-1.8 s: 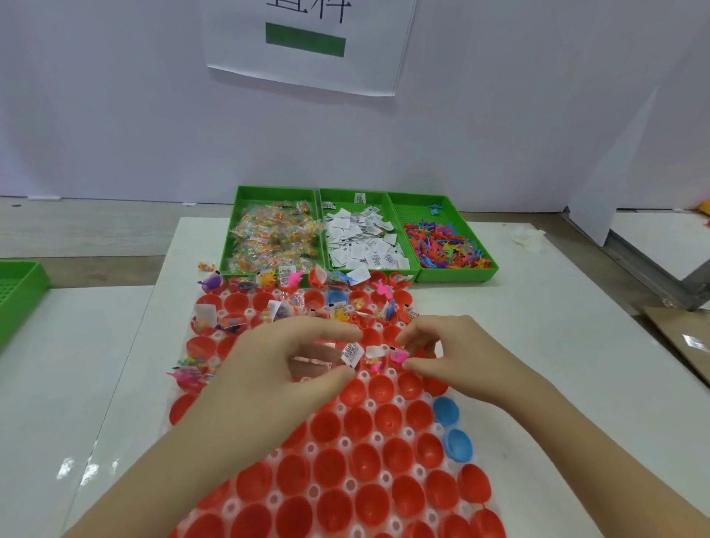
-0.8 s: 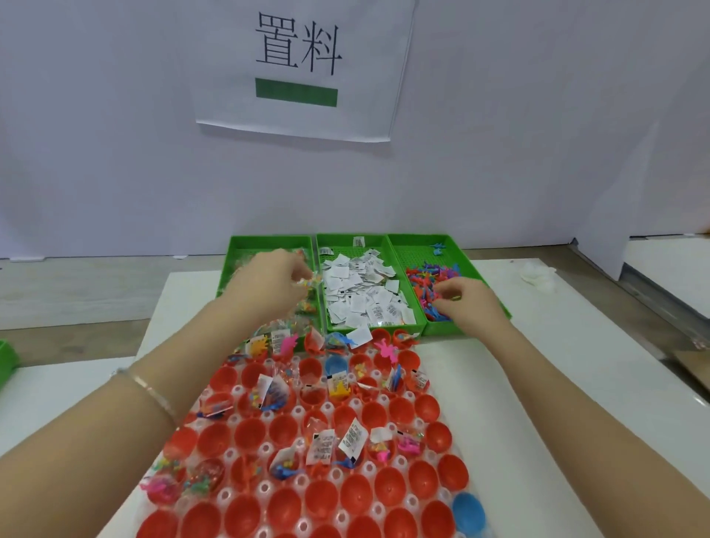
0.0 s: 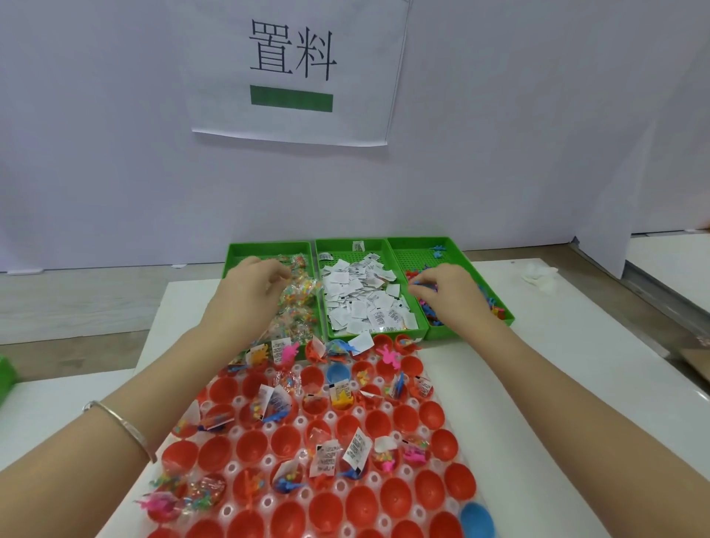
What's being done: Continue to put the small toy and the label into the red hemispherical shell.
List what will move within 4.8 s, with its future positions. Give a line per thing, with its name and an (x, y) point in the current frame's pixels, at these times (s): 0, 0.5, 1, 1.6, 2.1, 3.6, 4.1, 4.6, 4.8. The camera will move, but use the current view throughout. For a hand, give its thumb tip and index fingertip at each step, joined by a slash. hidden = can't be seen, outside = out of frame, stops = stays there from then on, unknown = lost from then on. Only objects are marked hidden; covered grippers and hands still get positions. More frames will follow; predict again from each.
blue toy with packet and label: hidden hidden (381, 283) (335, 330) (349, 348) (446, 434) (441, 443) stops
left hand: (281, 275)/(291, 271) (288, 268)/(292, 266) (306, 306)/(306, 297) (322, 323)/(322, 308) (328, 354)/(318, 329) (359, 394)/(356, 364) (370, 440)/(384, 421) (345, 447)/(354, 419) (271, 450)/(272, 417)
right hand: (406, 286)/(408, 283) (354, 305)/(353, 300) (375, 276)/(376, 280) (335, 322)/(335, 318) (352, 325)/(358, 327) (448, 435)/(442, 427) (438, 436)/(428, 436) (437, 450)/(430, 420) (455, 417)/(447, 374)

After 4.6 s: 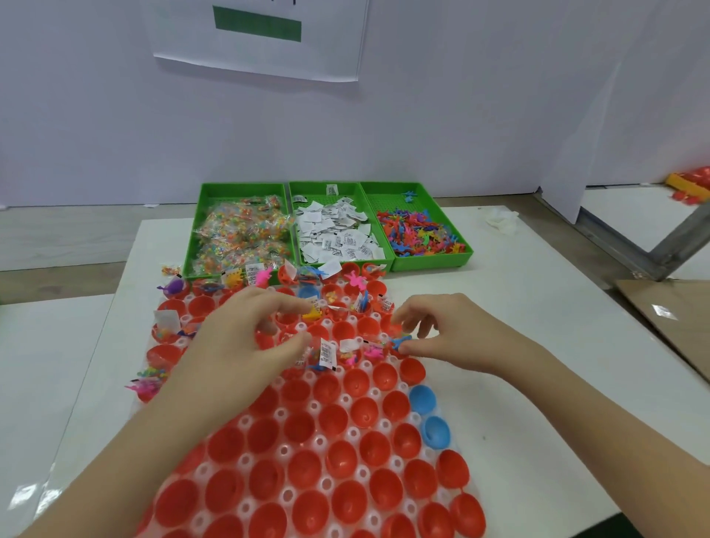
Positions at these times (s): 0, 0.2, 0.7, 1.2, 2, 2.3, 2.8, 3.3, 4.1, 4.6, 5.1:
yellow toy with packet and label: hidden hidden hidden hidden (333, 195) (281, 222) (189, 254) (170, 352) (135, 379) (151, 370) (129, 448)
left hand: (311, 335)/(318, 311) (246, 336)/(245, 308) (269, 234)/(277, 223) (336, 232)/(337, 231) (220, 204)/(224, 205) (164, 234)/(171, 231) (160, 262)/(164, 258) (158, 369)/(163, 344) (115, 396)/(143, 357) (133, 372)/(156, 354) (119, 490)/(96, 455)
right hand: (394, 348)/(389, 326) (409, 318)/(404, 285) (405, 253)/(412, 235) (404, 250)/(405, 242) (327, 197)/(319, 194) (265, 223)/(286, 216) (199, 245)/(201, 241) (209, 316)/(161, 301) (133, 390)/(163, 346) (142, 370)/(159, 338) (129, 450)/(119, 442)

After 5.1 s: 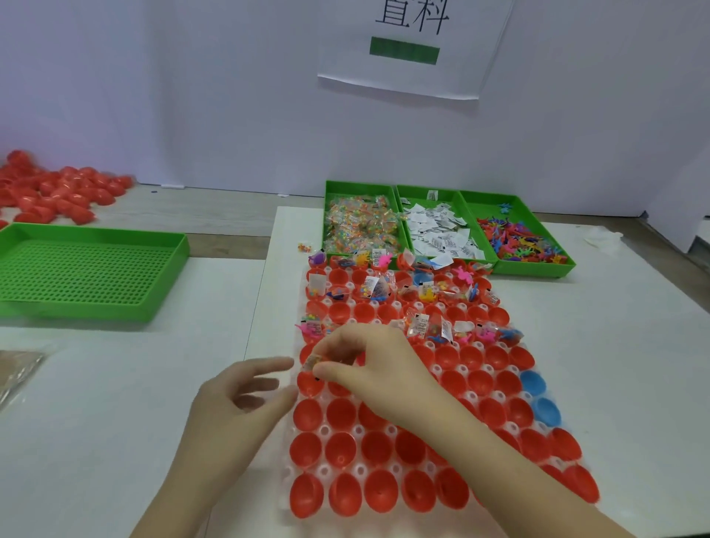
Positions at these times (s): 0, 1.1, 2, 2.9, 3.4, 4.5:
red toy with packet and barcode label: hidden hidden hidden (400, 208) (394, 217) (433, 222)
left hand: (309, 392)/(298, 362) (277, 360)/(284, 341) (386, 223)/(388, 225) (399, 210)/(395, 204) (398, 218)/(395, 211) (420, 223)/(417, 231)
right hand: (313, 366)/(308, 359) (373, 325)/(374, 296) (504, 238)/(503, 236) (434, 243)/(435, 232) (439, 247)/(442, 242) (481, 217)/(486, 208)

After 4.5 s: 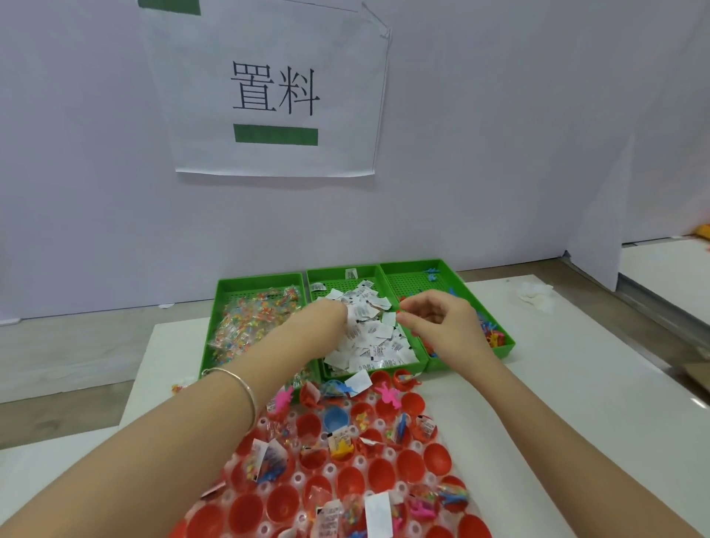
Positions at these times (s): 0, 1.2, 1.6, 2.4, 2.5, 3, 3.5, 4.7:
red toy with packet and barcode label: (348, 318) (348, 352) (299, 389) outside outside outside outside outside
left hand: (333, 322)/(331, 334) (338, 347)/(346, 352) (297, 372)/(303, 365) outside outside outside outside outside
right hand: (396, 318)/(399, 308) (350, 366)/(346, 355) (297, 414)/(289, 398) outside outside outside outside outside

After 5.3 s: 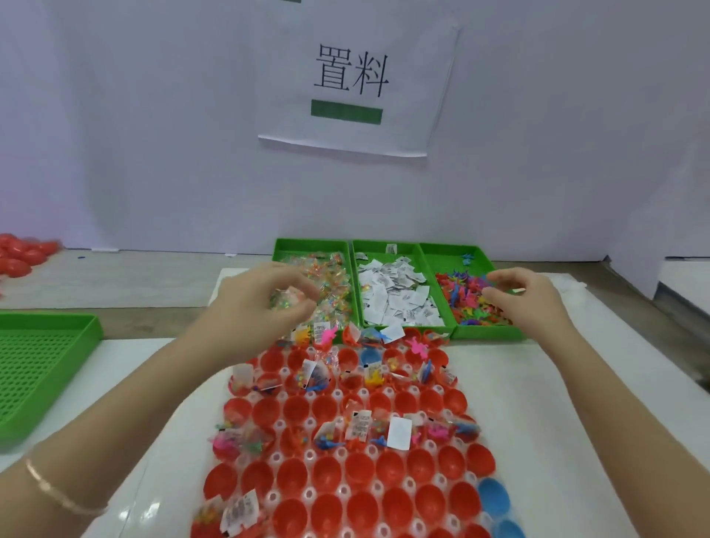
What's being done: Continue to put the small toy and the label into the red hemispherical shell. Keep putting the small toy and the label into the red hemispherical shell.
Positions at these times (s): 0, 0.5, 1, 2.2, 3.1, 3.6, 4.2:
orange toy with packet and label: hidden hidden (475, 294) (390, 277) (362, 288) (340, 344) (286, 515)
left hand: (319, 300)/(325, 299) (393, 290)/(388, 274) (382, 263)/(379, 271) (369, 270)/(366, 252) (355, 275)/(364, 280) (343, 346)/(357, 334) (275, 499)/(287, 443)
right hand: (482, 290)/(483, 279) (462, 303)/(464, 304) (475, 292)/(473, 296) (397, 267)/(402, 259) (366, 280)/(371, 268) (343, 331)/(350, 314) (287, 503)/(289, 497)

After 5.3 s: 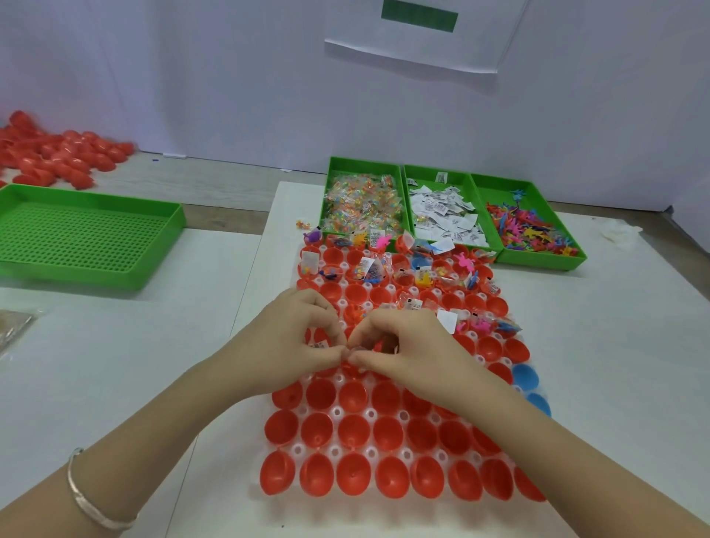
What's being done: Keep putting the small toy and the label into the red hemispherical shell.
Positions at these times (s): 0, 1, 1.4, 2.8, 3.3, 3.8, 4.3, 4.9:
small blue toy with candy packet: hidden hidden hidden (442, 194) (418, 187) (394, 180) (391, 165) (378, 181)
white label in clear wrapper: hidden hidden hidden (401, 182) (350, 191) (356, 172) (365, 171) (381, 207)
left hand: (352, 355)/(349, 355) (359, 302)/(376, 312) (399, 229)/(416, 213) (406, 167)/(411, 170) (357, 172)/(358, 176) (351, 158)/(356, 157) (362, 168)/(367, 170) (384, 203)/(395, 197)
right hand: (348, 358)/(348, 351) (363, 362)/(347, 358) (447, 253)/(438, 231) (444, 197)/(443, 193) (382, 208)/(384, 208) (396, 186)/(397, 181) (393, 170)/(395, 165) (378, 188)/(385, 178)

